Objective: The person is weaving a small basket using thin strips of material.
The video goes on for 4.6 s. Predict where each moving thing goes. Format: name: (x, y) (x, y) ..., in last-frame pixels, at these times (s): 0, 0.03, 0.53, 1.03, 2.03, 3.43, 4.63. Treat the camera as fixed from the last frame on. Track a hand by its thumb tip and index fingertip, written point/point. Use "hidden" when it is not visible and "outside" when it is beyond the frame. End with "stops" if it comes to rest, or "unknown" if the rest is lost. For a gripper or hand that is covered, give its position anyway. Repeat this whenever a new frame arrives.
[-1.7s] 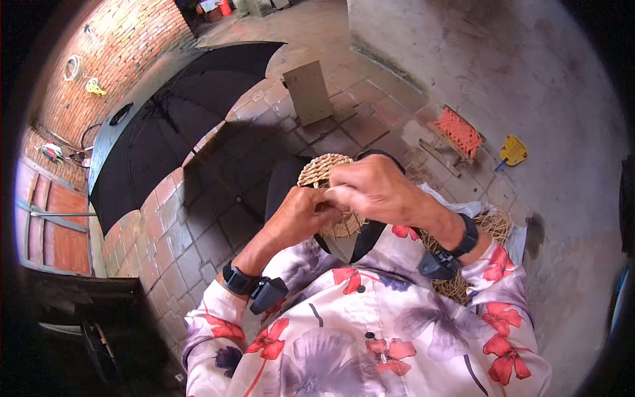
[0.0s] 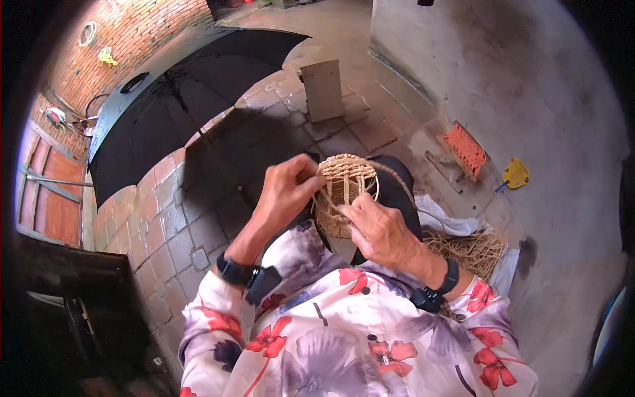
long straw weaving strand: (331, 203) (330, 202) (380, 166) (381, 172) (383, 189) (291, 225) (307, 228)
left hand: (321, 183)/(316, 184) (323, 174)/(318, 174) (318, 237)/(323, 216) (329, 241)/(331, 219) (312, 218)/(307, 217) (169, 250)/(170, 250) (233, 225)/(235, 213)
right hand: (354, 228)/(342, 208) (353, 228)/(342, 208) (348, 226)/(342, 212) (350, 224)/(345, 213) (351, 220)/(347, 207) (415, 192)/(417, 184) (410, 223)/(409, 211)

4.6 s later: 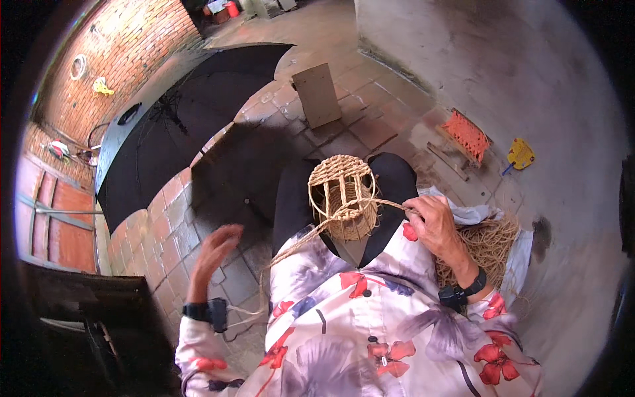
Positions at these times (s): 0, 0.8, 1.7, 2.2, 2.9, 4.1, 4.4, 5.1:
long straw weaving strand: (308, 236) (300, 234) (316, 224) (340, 198) (288, 171) (285, 181) (284, 182) (285, 188)
left hand: (237, 242)/(239, 230) (274, 243)/(274, 221) (306, 231)/(304, 230) (336, 193)/(333, 185) (314, 226)/(313, 219) (318, 228)/(310, 221) (314, 228)/(305, 213) (297, 225)/(295, 213)
right hand: (410, 218)/(408, 206) (377, 214)/(379, 208) (351, 224)/(339, 212) (367, 210)/(359, 203) (335, 236)/(336, 226) (367, 236)/(356, 228) (357, 252)/(337, 227) (368, 250)/(356, 239)

